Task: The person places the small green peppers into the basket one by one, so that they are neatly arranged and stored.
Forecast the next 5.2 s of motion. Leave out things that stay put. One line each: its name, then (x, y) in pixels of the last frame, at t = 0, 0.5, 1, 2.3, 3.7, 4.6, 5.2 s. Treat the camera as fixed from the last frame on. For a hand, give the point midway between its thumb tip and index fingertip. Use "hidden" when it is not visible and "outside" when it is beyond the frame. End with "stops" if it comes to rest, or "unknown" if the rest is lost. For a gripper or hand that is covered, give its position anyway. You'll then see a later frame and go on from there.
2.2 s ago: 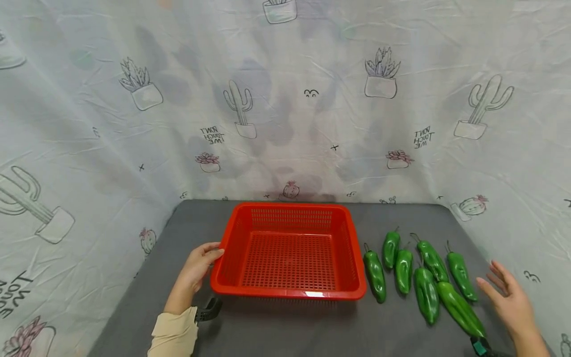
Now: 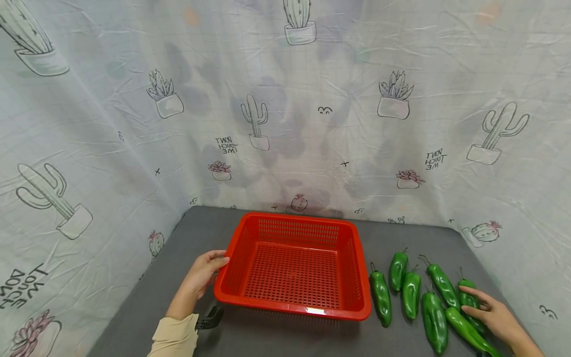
dark green pepper: (471, 304) (477, 300) (482, 295) (438, 243) (342, 225) (287, 235) (274, 248)

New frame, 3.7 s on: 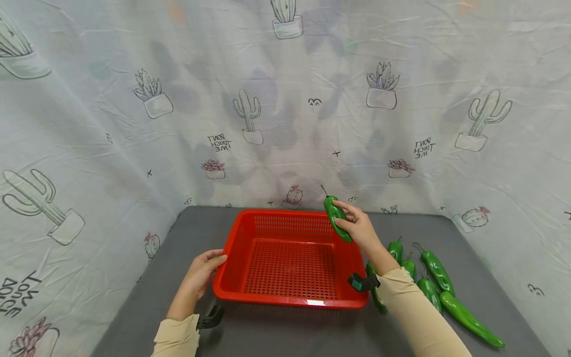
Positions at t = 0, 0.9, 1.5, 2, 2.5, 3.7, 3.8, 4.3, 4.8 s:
dark green pepper: (337, 217) (283, 231) (271, 244) (266, 248) (260, 262) (251, 269) stops
right hand: (332, 211) (276, 226) (263, 239) (258, 246) (254, 253) (246, 260) (246, 259) (257, 248) (282, 229)

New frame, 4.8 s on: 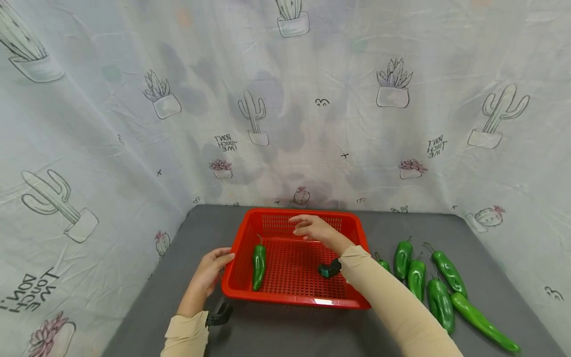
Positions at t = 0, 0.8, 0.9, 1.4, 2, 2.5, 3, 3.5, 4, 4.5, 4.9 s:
right hand: (289, 228) (328, 211) (335, 211) (365, 226) (418, 247) (464, 272) (474, 304) (469, 311) (464, 314) (461, 318) (461, 319)

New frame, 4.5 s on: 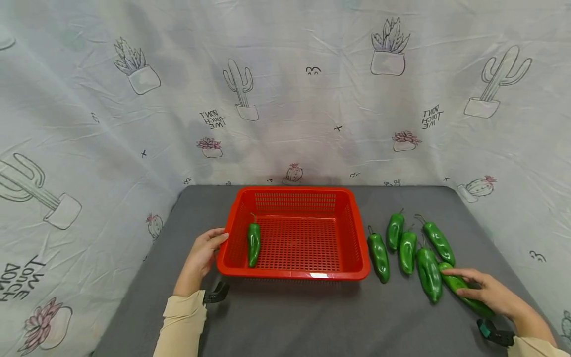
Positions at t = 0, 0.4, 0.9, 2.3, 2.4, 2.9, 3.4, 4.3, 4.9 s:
long light green pepper: (464, 292) (464, 294) (469, 298) (438, 251) (436, 249) (420, 242) (409, 234) (387, 221) (364, 210)
right hand: (448, 283) (449, 284) (454, 281) (437, 236) (434, 235) (418, 228) (407, 220) (382, 209) (354, 199)

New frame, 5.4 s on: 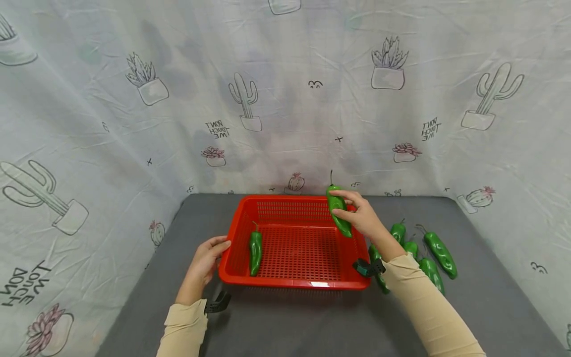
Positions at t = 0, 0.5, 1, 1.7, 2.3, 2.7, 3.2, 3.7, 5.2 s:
long light green pepper: (339, 210) (311, 211) (287, 220) (276, 233) (274, 242) (272, 245) stops
right hand: (330, 202) (301, 203) (275, 212) (263, 227) (262, 238) (261, 241) (259, 243) (260, 242) (285, 217)

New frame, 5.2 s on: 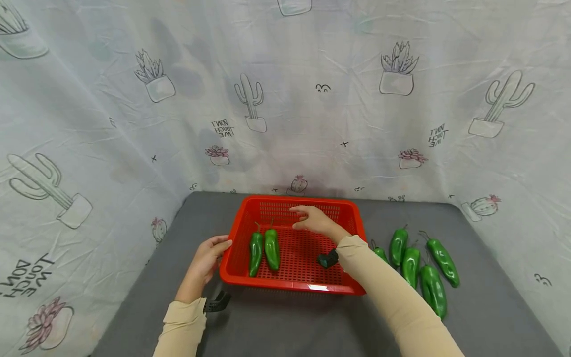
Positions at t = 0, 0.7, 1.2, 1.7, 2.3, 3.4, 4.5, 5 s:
dark green pepper: (443, 261) (443, 261) (443, 261) (443, 261) (443, 261) (445, 261) (441, 246) (421, 232)
right hand: (288, 218) (314, 202) (356, 195) (411, 199) (439, 236) (433, 258) (432, 236) (411, 224)

